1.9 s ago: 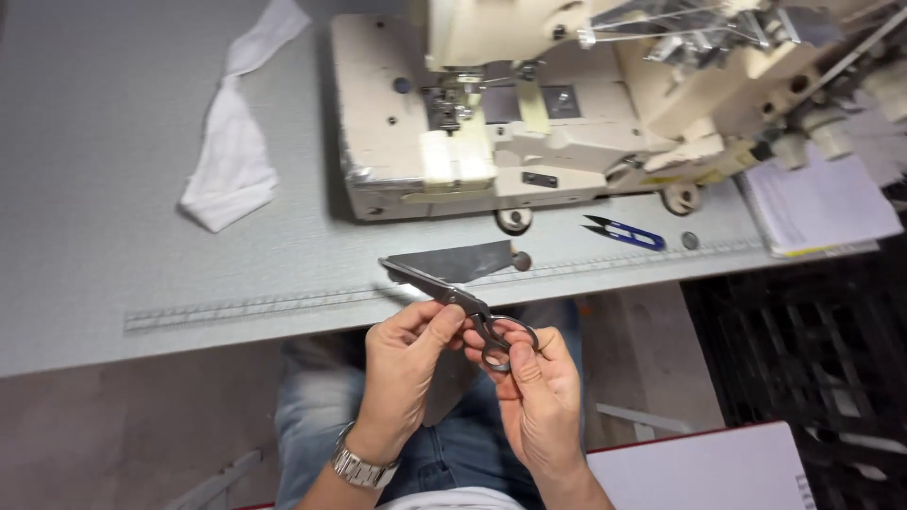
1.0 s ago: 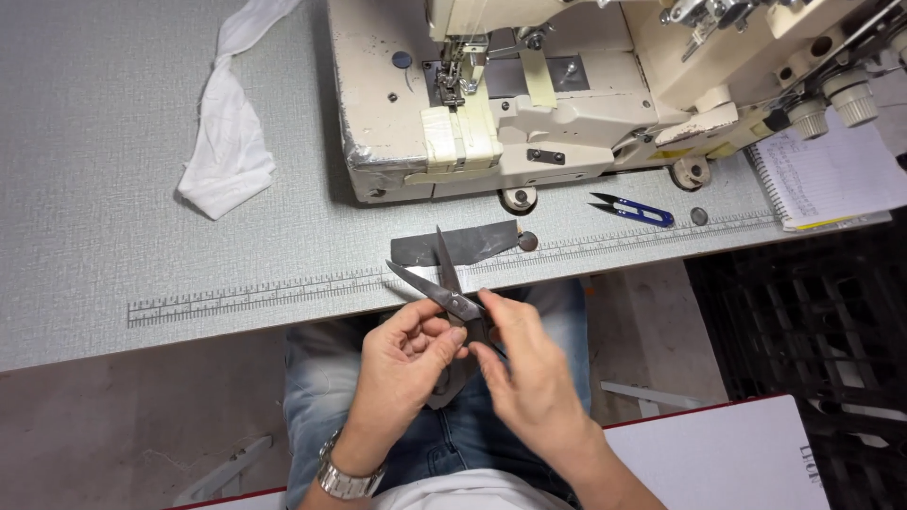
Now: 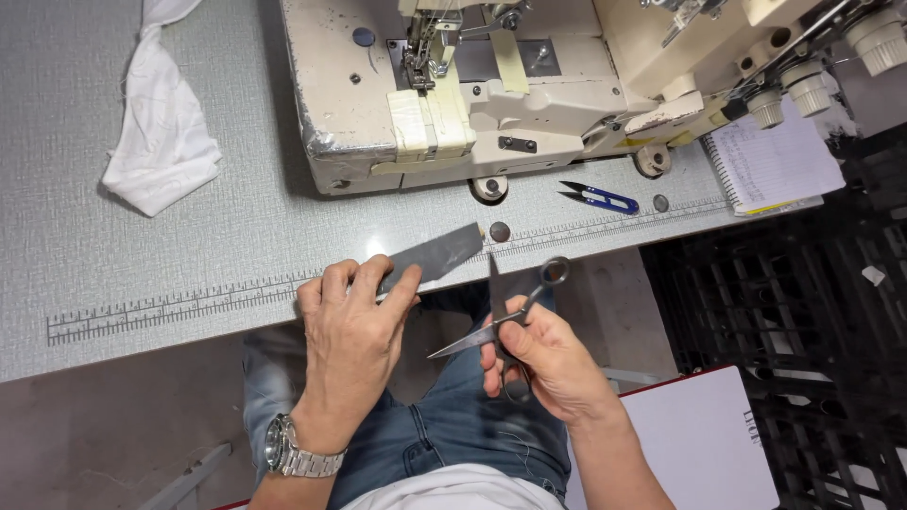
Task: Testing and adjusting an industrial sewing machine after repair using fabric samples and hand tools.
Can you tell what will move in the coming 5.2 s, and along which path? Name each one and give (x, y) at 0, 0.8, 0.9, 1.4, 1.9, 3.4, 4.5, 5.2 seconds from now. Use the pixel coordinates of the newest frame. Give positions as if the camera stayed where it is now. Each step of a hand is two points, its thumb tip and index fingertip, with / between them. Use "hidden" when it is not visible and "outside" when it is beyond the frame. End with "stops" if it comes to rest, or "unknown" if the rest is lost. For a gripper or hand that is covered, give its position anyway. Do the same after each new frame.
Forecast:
dark metal scissors: (500, 329) (511, 334) (505, 336) (505, 316) (483, 284) (480, 266) (494, 312) (484, 284)
left hand: (408, 293)/(414, 272) (387, 278)/(400, 257) (388, 280)/(401, 260) (409, 295)/(434, 282) (420, 290)/(436, 280) (433, 283)/(434, 280) (417, 276)/(427, 274) (417, 275)/(425, 279)
right hand: (502, 326)/(494, 329) (519, 321)/(509, 324) (513, 323)/(504, 324) (510, 318)/(501, 307) (483, 293)/(490, 315) (480, 280)/(494, 302) (495, 334)/(514, 350) (489, 307)/(507, 318)

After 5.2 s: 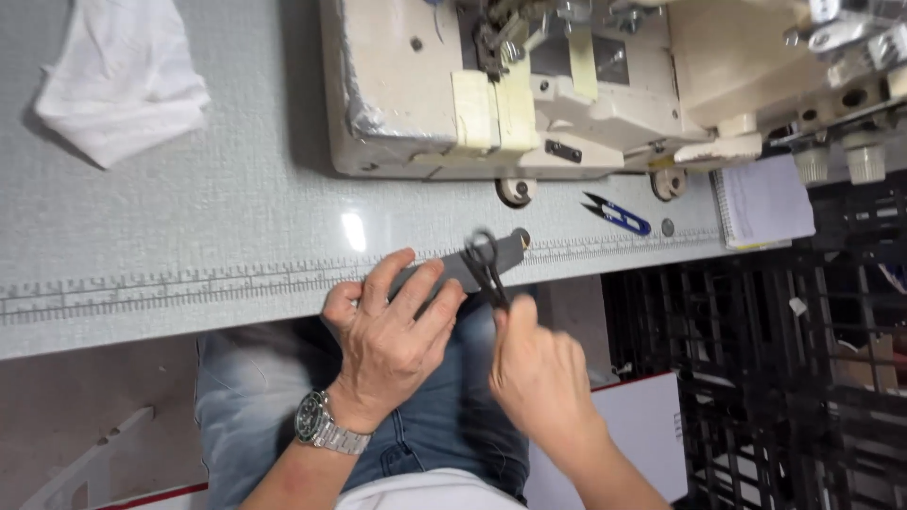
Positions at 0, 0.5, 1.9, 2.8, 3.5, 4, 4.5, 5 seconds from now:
dark metal scissors: (496, 293) (502, 312) (500, 292) (504, 315) (502, 302) (499, 284) stops
right hand: (499, 320)/(515, 333) (502, 339)/(519, 353) (500, 317)/(517, 330) (502, 336)/(520, 355) (502, 326)/(516, 342) (496, 309)/(513, 322) (504, 319)/(519, 332) (502, 317)/(517, 328)

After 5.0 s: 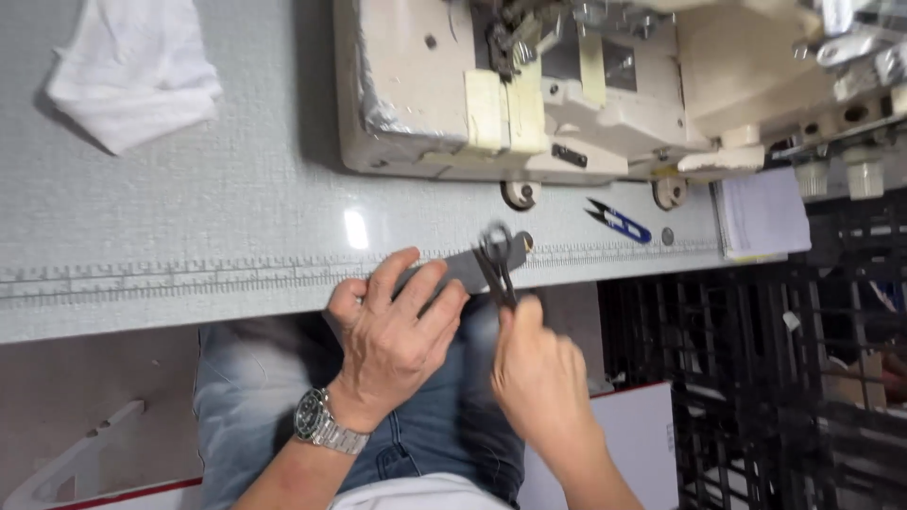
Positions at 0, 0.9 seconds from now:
right hand: (504, 321)/(518, 332) (496, 303)/(513, 320)

